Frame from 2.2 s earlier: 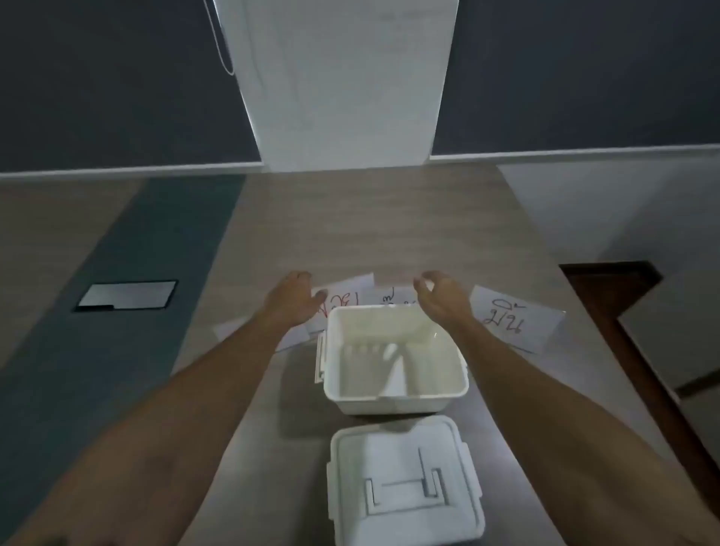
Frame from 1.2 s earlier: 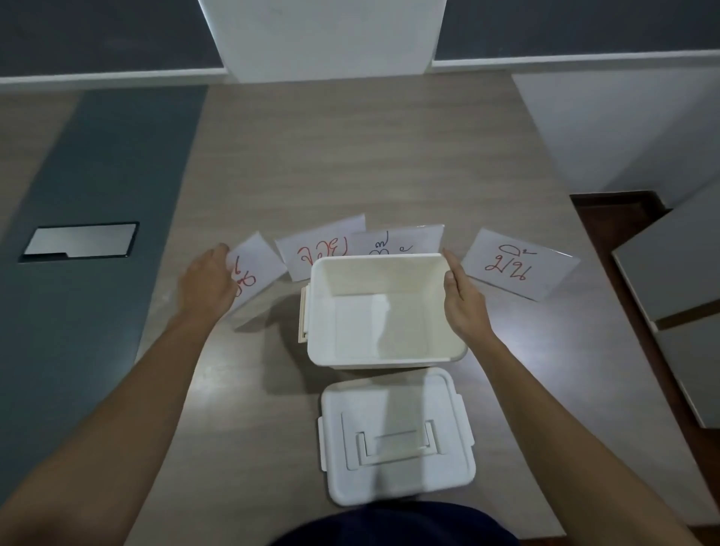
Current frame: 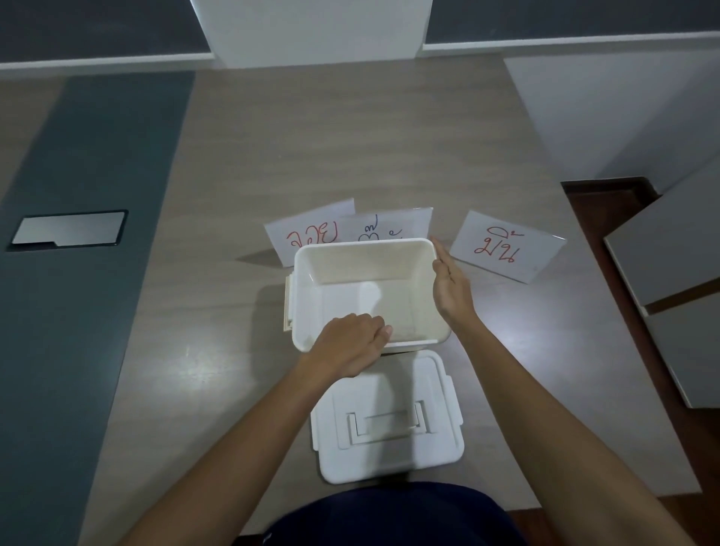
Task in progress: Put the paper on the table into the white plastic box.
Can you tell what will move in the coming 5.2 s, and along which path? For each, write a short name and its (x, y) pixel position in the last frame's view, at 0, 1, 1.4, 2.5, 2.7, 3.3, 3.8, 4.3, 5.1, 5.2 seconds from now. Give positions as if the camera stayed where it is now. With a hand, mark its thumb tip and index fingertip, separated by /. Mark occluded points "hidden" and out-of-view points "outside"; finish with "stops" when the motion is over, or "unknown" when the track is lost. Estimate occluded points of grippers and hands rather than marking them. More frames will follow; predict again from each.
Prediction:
white paper card with red writing: (312, 233) (305, 230) (282, 156) hidden hidden hidden hidden hidden hidden hidden
white paper card with dark blue writing: (384, 227) (384, 227) (384, 227) (384, 227) (384, 227) (371, 226) (360, 195) (361, 305) hidden hidden
white plastic box: (369, 295) (368, 297) (369, 296) (371, 296) (371, 296) (371, 295) (371, 294) (371, 294) (382, 291) (384, 291)
left hand: (384, 326)/(370, 343) (292, 228)/(288, 222) (253, 149)/(248, 147) (328, 292)/(319, 270) (309, 287)/(296, 260) (294, 285)/(296, 258) (294, 285)/(295, 258) (295, 286)/(297, 259) (306, 281)/(308, 254) (307, 279)/(310, 253)
right hand: (440, 263)/(431, 239) (439, 263)/(430, 237) (439, 264)/(431, 240) (438, 263)/(430, 240) (439, 264)/(432, 240) (385, 222)/(383, 203) (384, 197)/(384, 192) (378, 294)/(375, 289) (449, 234)/(452, 217) (471, 231)/(486, 207)

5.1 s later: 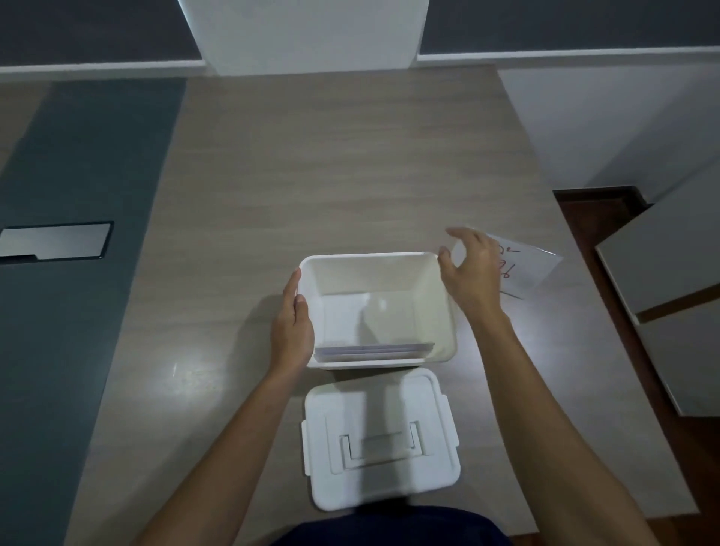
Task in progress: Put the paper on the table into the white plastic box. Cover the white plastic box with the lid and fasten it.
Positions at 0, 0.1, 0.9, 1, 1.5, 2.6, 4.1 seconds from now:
white paper card with red writing: (510, 265) (510, 261) (457, 192) (432, 192) (376, 323) hidden hidden
white plastic lid: (380, 438) (380, 438) (380, 438) (380, 438) (380, 438) (381, 437) (385, 303)
left hand: (298, 299)/(301, 272) (300, 298)/(304, 270) (309, 294)/(313, 267) (310, 293)/(313, 266) (309, 292)/(312, 265) (302, 397)/(285, 389) (332, 295)/(301, 274)
right hand: (445, 252)/(449, 234) (467, 248)/(482, 223) (476, 195)/(483, 188) (454, 189)/(460, 181) (372, 304)/(369, 302) (446, 383)/(460, 375) (447, 295)/(470, 282)

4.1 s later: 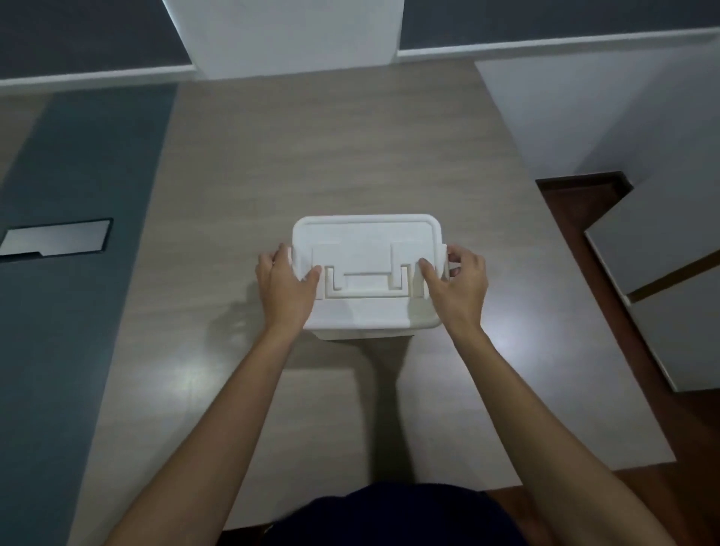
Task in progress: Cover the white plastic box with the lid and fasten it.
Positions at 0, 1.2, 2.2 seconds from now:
white plastic lid: (367, 271) (355, 277) (349, 251)
white plastic box: (367, 290) (359, 294) (353, 272)
left hand: (317, 266)/(287, 249) (305, 274)/(288, 277) (300, 245)/(276, 240)
right hand: (423, 261)/(445, 249) (414, 256)/(428, 255) (413, 236)/(420, 241)

